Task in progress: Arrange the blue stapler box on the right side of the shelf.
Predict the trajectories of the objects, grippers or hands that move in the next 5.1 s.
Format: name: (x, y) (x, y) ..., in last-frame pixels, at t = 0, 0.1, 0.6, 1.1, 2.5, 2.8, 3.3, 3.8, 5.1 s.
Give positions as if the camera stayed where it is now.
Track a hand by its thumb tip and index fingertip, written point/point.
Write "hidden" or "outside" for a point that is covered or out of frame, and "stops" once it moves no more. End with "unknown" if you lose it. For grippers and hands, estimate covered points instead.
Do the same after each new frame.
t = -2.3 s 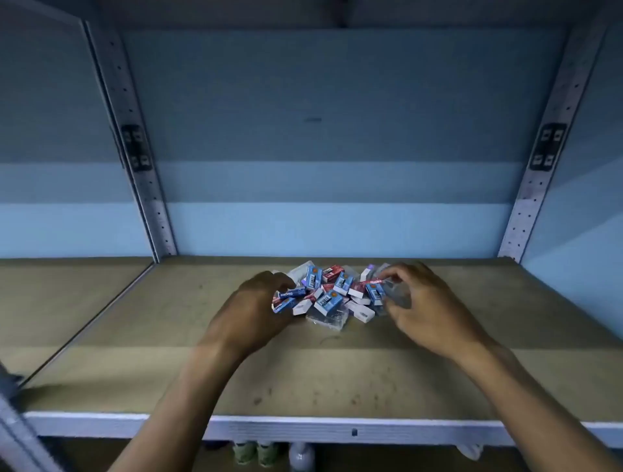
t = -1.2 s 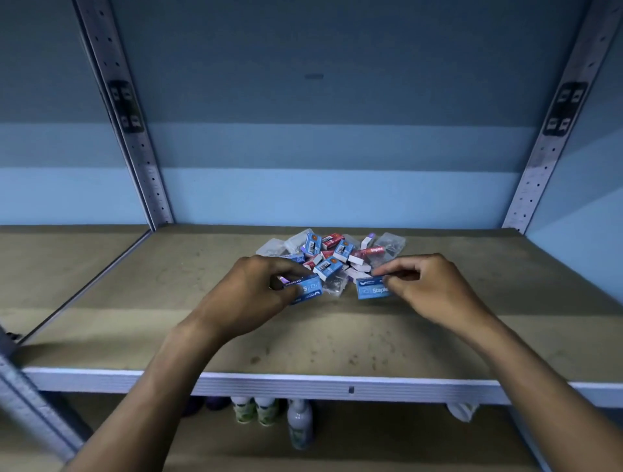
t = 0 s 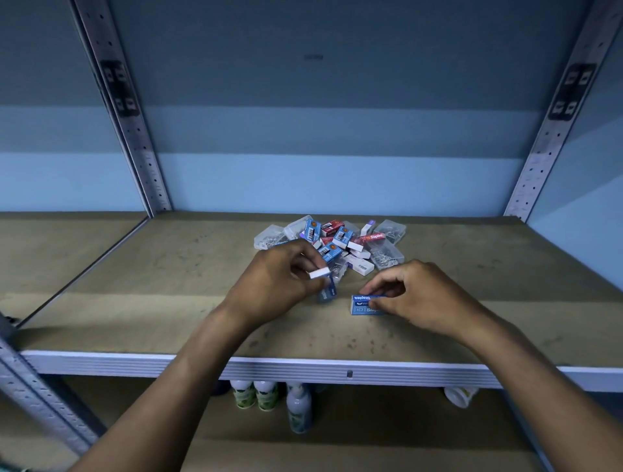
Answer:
blue staples box: (326, 285) (320, 289) (305, 305) (306, 304) (529, 332) (532, 335) (519, 332) stops
blue staples box: (367, 305) (367, 305) (367, 305) (367, 305) (559, 333) stops
blue staples box: (330, 254) (330, 254) (330, 254) (330, 254) (330, 254) (330, 254) (330, 254) (330, 254) (346, 270)
left hand: (327, 282)/(322, 271) (318, 284)/(315, 265) (301, 307)/(304, 283) (310, 308)/(313, 293) (521, 333)/(525, 324) (523, 336)/(519, 309) (381, 284)/(385, 266) (300, 265)/(301, 243) (295, 256)/(300, 247)
right hand: (368, 304)/(362, 297) (368, 304)/(362, 297) (365, 303)/(362, 290) (369, 302)/(359, 293) (562, 328)/(547, 320) (558, 323)/(545, 306) (450, 285)/(439, 276) (360, 273)/(348, 245) (349, 264)/(339, 257)

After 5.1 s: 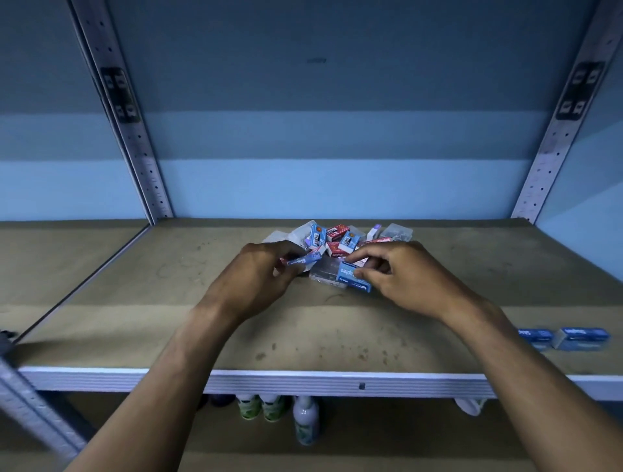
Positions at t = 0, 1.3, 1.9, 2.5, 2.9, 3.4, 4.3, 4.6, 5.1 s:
blue staples box: (305, 259) (320, 308) (325, 311) (321, 315) (346, 308) (474, 300) (535, 315) (521, 315) (521, 315)
blue staples box: (354, 276) (372, 298) (372, 307) (371, 313) (395, 301) (505, 294) (556, 316) stops
left hand: (302, 263)/(306, 253) (326, 315)/(331, 305) (316, 310)/(321, 293) (327, 305)/(327, 297) (344, 299)/(347, 293) (464, 293)/(462, 286) (516, 311)/(514, 303) (505, 299)/(499, 291) (408, 278)/(408, 273)
right hand: (358, 270)/(347, 263) (378, 302)/(357, 292) (374, 306)/(353, 262) (365, 303)/(355, 296) (392, 291)/(381, 287) (502, 286)/(489, 280) (554, 308)/(538, 301) (548, 291)/(532, 288) (454, 271)/(438, 272)

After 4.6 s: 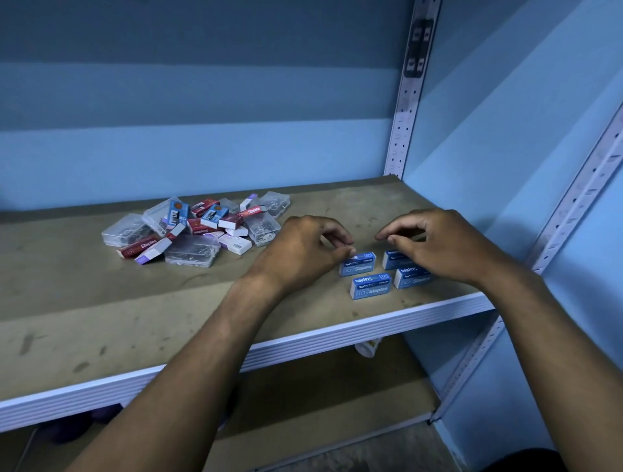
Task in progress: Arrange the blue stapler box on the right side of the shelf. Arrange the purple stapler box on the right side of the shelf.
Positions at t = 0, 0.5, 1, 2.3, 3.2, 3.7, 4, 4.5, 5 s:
purple and white staples box: (153, 251) (153, 251) (153, 251) (159, 252) (176, 284) (199, 278) (232, 283) (269, 294) (274, 296)
purple and white staples box: (235, 243) (235, 243) (235, 243) (236, 258) (227, 278) (248, 272) (281, 275) (310, 292) (313, 297)
left hand: (354, 251)/(351, 244) (262, 245)/(264, 240) (166, 256)/(173, 231) (156, 256)/(133, 271) (170, 288)/(180, 267) (194, 283)/(200, 270) (225, 288)/(231, 274) (268, 298)/(276, 283) (275, 296)/(279, 282)
right hand: (390, 237)/(378, 237) (308, 231)/(293, 234) (247, 248)/(230, 240) (238, 249)/(232, 251) (218, 272)/(211, 262) (250, 265)/(234, 263) (281, 271)/(266, 264) (308, 286)/(295, 284) (308, 287)/(293, 285)

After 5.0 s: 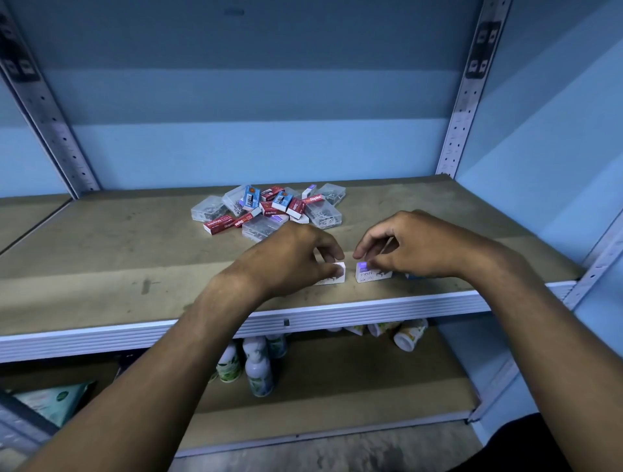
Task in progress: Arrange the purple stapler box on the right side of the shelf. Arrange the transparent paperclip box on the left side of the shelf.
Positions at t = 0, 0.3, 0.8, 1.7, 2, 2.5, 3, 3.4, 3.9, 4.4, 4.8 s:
clear paperclip box: (262, 229) (264, 231) (267, 233) (273, 236) (278, 237) (276, 237) (271, 236) (212, 239) (119, 264) (102, 286) (101, 288)
clear paperclip box: (324, 214) (324, 214) (324, 216) (326, 214) (333, 225) (336, 228) (335, 225) (293, 229) (202, 260) (176, 284) (172, 284)
left hand: (340, 267)/(342, 256) (305, 241)/(311, 240) (262, 247)/(271, 221) (284, 245)/(285, 224) (280, 224)/(289, 220) (279, 219)/(285, 221) (266, 234)/(276, 213) (207, 238)/(222, 216) (108, 263)/(129, 236) (91, 283)/(115, 257) (96, 286)/(114, 252)
right hand: (369, 263)/(355, 259) (365, 238)/(355, 242) (329, 227)/(318, 209) (328, 209)/(330, 209) (339, 208)/(328, 209) (347, 206)/(336, 214) (332, 223)/(329, 208) (290, 226)/(284, 212) (192, 260)/(184, 240) (166, 282)/(155, 264) (153, 280)/(152, 256)

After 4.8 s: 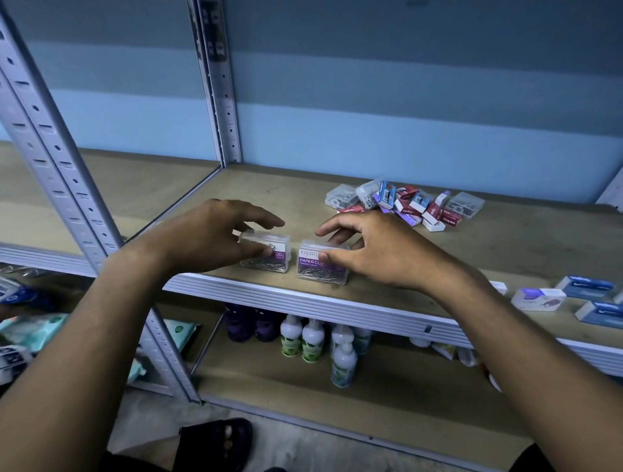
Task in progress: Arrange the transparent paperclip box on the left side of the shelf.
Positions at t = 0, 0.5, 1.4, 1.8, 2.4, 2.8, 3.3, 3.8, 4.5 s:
clear paperclip box: (342, 197) (342, 197) (345, 195) (345, 196) (359, 184) (381, 204) (375, 238) (380, 236) (337, 215)
clear paperclip box: (464, 204) (464, 204) (458, 202) (455, 203) (466, 181) (458, 203) (451, 241) (454, 242) (405, 225)
left hand: (270, 249)/(286, 222) (334, 221)/(340, 200) (336, 208)/(348, 185) (340, 211)/(352, 193) (364, 207)/(358, 182) (419, 207)/(375, 199) (414, 238)/(379, 219) (423, 245)/(397, 226) (336, 218)/(347, 204)
right hand: (319, 255)/(316, 233) (358, 232)/(352, 223) (456, 204)/(455, 186) (450, 207)/(452, 194) (450, 190)/(453, 176) (462, 200)/(450, 180) (457, 240)/(436, 218) (455, 241)/(440, 219) (408, 222)/(397, 205)

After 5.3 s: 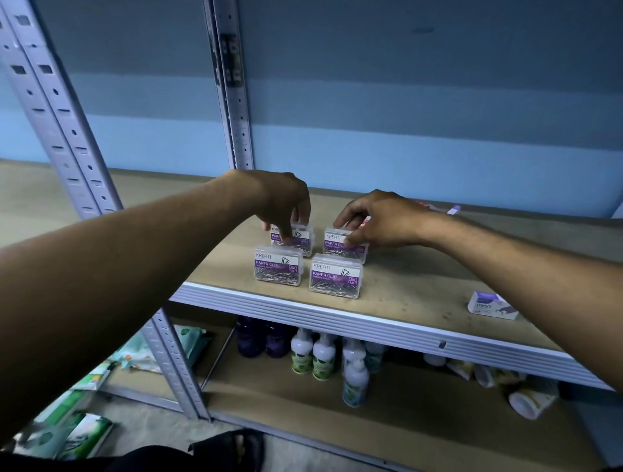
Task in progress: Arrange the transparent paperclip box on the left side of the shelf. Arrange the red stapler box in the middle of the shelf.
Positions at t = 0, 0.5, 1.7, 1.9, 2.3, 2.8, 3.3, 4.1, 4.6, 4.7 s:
clear paperclip box: (292, 238) (293, 239) (368, 255) (368, 255) (368, 255) (368, 255) (368, 255) (368, 255) (368, 255) hidden
clear paperclip box: (346, 244) (365, 254) stops
red staples box: (413, 222) (413, 222) (413, 222) (413, 222) (416, 226) (418, 224) (429, 248) (435, 263) (419, 251) (409, 250)
red staples box: (443, 227) (443, 227) (443, 227) (443, 227) (445, 227) (466, 233) (486, 255) (488, 270) (476, 261) (468, 258)
left hand: (289, 240)/(301, 228) (306, 236)/(318, 218) (422, 231)/(423, 208) (426, 234)/(419, 212) (420, 231)/(417, 212) (419, 223)/(420, 210) (433, 229)/(434, 232) (439, 259)/(449, 245) (424, 240)/(438, 242) (415, 239)/(429, 241)
right hand: (345, 243)/(337, 227) (353, 224)/(349, 217) (470, 238)/(468, 219) (451, 240)/(458, 214) (440, 241)/(445, 226) (469, 244)/(458, 220) (487, 258)/(469, 246) (499, 255)/(473, 248) (485, 251)/(463, 247) (478, 249)/(455, 244)

